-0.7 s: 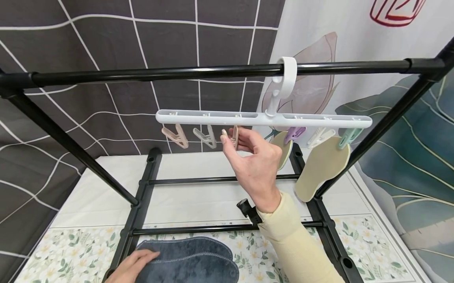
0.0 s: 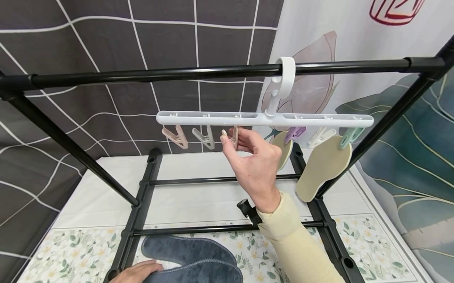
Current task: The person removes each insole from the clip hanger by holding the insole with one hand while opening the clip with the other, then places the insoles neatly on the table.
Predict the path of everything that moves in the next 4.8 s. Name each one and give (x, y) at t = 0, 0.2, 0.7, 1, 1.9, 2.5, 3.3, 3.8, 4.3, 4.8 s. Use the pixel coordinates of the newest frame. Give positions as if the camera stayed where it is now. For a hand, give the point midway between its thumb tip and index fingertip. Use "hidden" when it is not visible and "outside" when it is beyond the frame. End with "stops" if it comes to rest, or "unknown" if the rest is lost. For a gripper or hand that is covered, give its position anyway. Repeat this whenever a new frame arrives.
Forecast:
left hand: outside (163, 282) outside outside (181, 280) (181, 279) (181, 278) (181, 266) (184, 247) (201, 218)
right hand: (230, 134) (231, 135) (231, 134) (231, 135) (232, 135) (229, 135) (233, 130) (251, 136) (284, 138) (300, 142)

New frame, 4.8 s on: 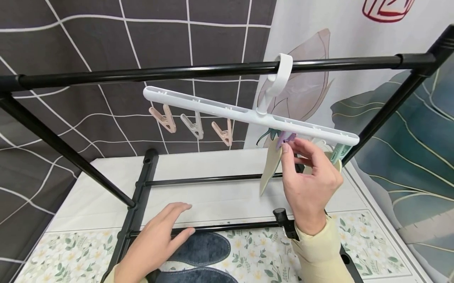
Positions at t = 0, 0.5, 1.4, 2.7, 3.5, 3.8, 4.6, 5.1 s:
white clip hanger: (258, 119) (258, 118) (256, 119) (265, 121) stops
left hand: (197, 218) (219, 189) (253, 173) (268, 177) (263, 184) stops

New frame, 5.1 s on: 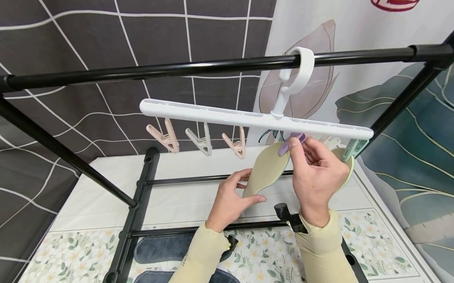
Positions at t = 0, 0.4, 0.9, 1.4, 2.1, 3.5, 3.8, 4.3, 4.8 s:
white clip hanger: (268, 122) (268, 122) (269, 122) (272, 122) (272, 122) (277, 120) stops
pale yellow insole: (265, 171) (264, 170) (263, 170) (261, 172) (257, 172) (266, 195) (269, 205) (271, 216) (276, 230)
left hand: (263, 185) (262, 185) (260, 185) (257, 185) (250, 183) (254, 201) (258, 209) (263, 221) (270, 234)
right hand: (299, 136) (298, 136) (299, 136) (301, 135) (302, 134) (308, 135) stops

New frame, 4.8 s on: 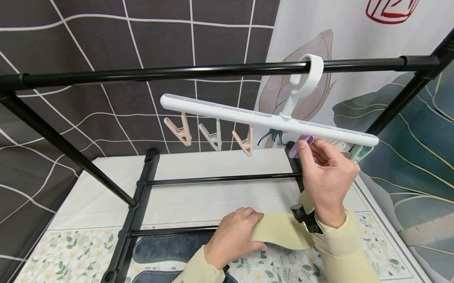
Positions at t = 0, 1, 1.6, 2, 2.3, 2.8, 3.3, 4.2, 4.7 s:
pale yellow insole: (275, 230) (281, 245) stops
left hand: (269, 234) (274, 252) (272, 255) (270, 255) (269, 254) stops

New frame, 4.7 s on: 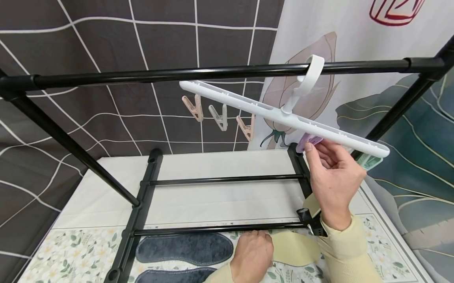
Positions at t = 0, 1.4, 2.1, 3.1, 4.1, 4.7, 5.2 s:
white clip hanger: (285, 119) (284, 119) (283, 119) (279, 120) (265, 121) stops
pale yellow insole: hidden (327, 186) (327, 186) (323, 182) (311, 180) (308, 181) (306, 181)
left hand: (270, 253) (284, 215) (293, 199) (322, 192) (306, 190) unknown
right hand: (317, 140) (377, 149) (376, 146) (368, 148) (355, 148) stops

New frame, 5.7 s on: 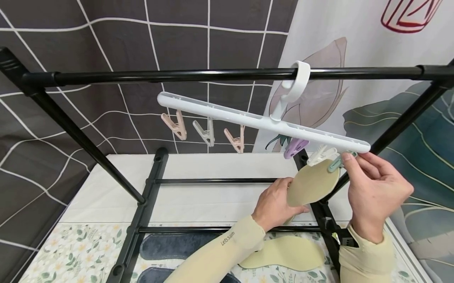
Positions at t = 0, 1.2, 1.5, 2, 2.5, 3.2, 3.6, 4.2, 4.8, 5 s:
white clip hanger: (270, 124) (273, 127) (273, 127) (273, 127) (272, 126) (273, 125) (276, 125) (281, 125) stops
pale yellow insole: (311, 185) (308, 186) (310, 188) (307, 196) (300, 199) (294, 204) (294, 204) (292, 211) (299, 238) (307, 253)
left hand: (305, 195) (297, 193) (296, 193) (290, 197) (285, 201) (278, 206) (277, 205) (273, 209) (282, 236) (289, 250)
right hand: (360, 152) (363, 150) (363, 150) (364, 150) (367, 148) (372, 146) (377, 144) (382, 142) stops

